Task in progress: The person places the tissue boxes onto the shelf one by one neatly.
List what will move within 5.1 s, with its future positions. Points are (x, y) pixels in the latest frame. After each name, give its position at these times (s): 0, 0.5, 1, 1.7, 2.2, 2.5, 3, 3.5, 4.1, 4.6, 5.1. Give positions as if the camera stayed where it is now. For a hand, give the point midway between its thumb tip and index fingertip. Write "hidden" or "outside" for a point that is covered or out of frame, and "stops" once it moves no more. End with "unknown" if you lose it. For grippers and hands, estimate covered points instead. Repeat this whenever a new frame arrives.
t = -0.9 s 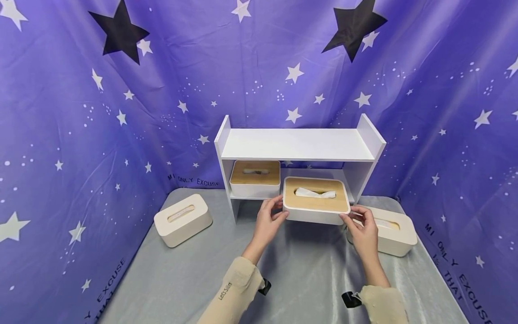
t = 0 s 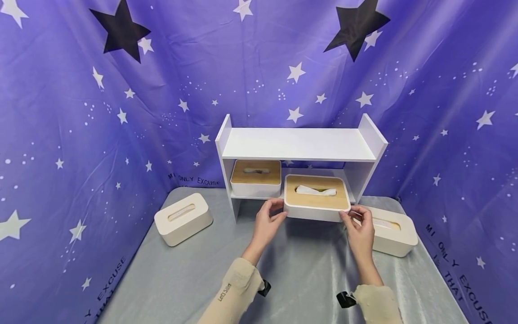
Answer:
white tissue box with wooden lid: (317, 196) (316, 195) (316, 192) (317, 188) (317, 186) (317, 185) (317, 183) stops
left hand: (289, 208) (289, 207) (290, 206) (294, 205) (295, 204) (295, 203) (295, 201) (296, 198) (297, 197) (298, 199) (300, 204)
right hand: (353, 212) (352, 212) (350, 211) (348, 210) (345, 208) (344, 207) (343, 206) (341, 205) unknown

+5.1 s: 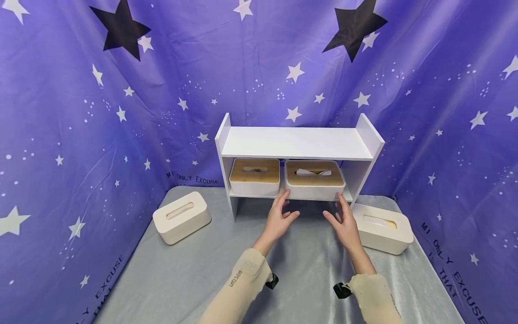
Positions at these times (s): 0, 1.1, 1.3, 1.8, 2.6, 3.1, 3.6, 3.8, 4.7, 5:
left hand: (299, 202) (304, 209) (305, 211) (308, 215) (311, 224) (313, 228) (316, 232) (317, 232) (320, 237) (322, 238)
right hand: (337, 203) (334, 211) (333, 214) (329, 221) (332, 229) (336, 230) (341, 231) (344, 232) (359, 239) (363, 239)

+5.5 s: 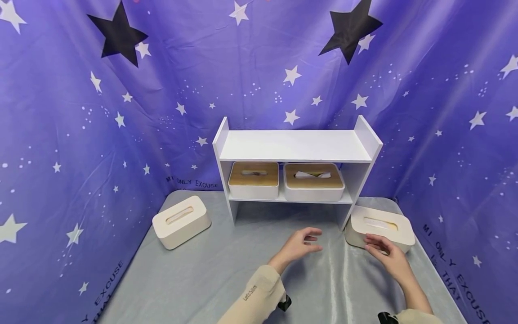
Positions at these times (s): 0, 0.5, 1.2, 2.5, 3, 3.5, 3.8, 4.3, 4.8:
left hand: (327, 242) (333, 241) (344, 236) (350, 236) (352, 237) (357, 236) stops
right hand: (372, 243) (382, 241) (396, 238) (418, 239) (419, 243) (419, 245) (418, 245) (423, 248) (417, 256)

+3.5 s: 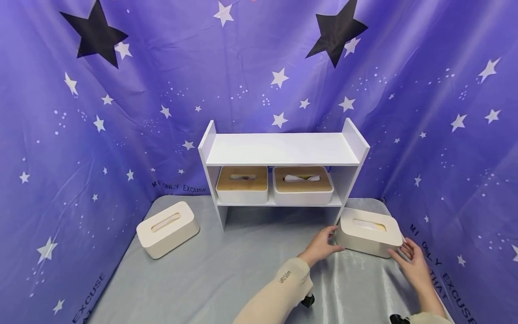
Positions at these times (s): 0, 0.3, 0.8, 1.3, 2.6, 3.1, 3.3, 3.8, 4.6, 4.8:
cream tissue box: (368, 232) (369, 233) (369, 238) (368, 242) (368, 247) (365, 245) (362, 245) (356, 243) (350, 239) (350, 239)
left hand: (346, 238) (348, 239) (346, 239) (347, 241) (344, 244) (340, 242) (337, 241) (330, 240) (324, 237) (323, 236)
right hand: (407, 245) (406, 245) (410, 248) (405, 256) (402, 267) (401, 266) (397, 264) (392, 261) (387, 256) (387, 254)

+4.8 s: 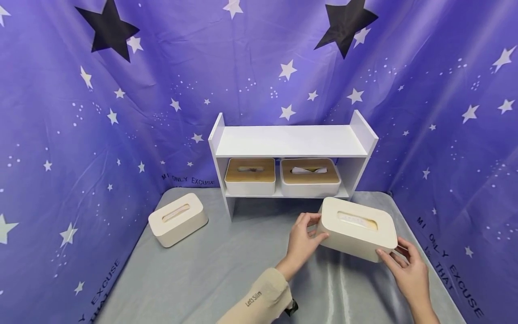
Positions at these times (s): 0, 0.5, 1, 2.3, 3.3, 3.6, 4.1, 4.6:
cream tissue box: (357, 229) (353, 227) (346, 226) (330, 226) (317, 224) (315, 223) (311, 221) (310, 219)
left hand: (330, 227) (326, 225) (320, 226) (303, 228) (289, 228) (287, 229) (283, 227) (281, 225)
right hand: (394, 246) (390, 243) (383, 241) (366, 238) (352, 235) (350, 233) (347, 232) (346, 230)

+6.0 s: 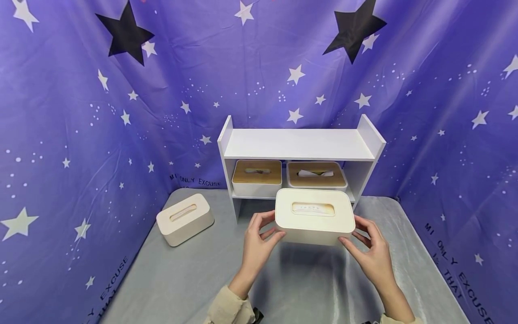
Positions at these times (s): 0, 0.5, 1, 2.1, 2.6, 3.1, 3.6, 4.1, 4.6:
cream tissue box: (314, 216) (314, 215) (314, 213) (313, 208) (313, 205) (313, 204) (312, 203) (312, 201) (311, 199)
left hand: (285, 223) (285, 223) (285, 222) (282, 218) (281, 216) (282, 214) (281, 213) stops

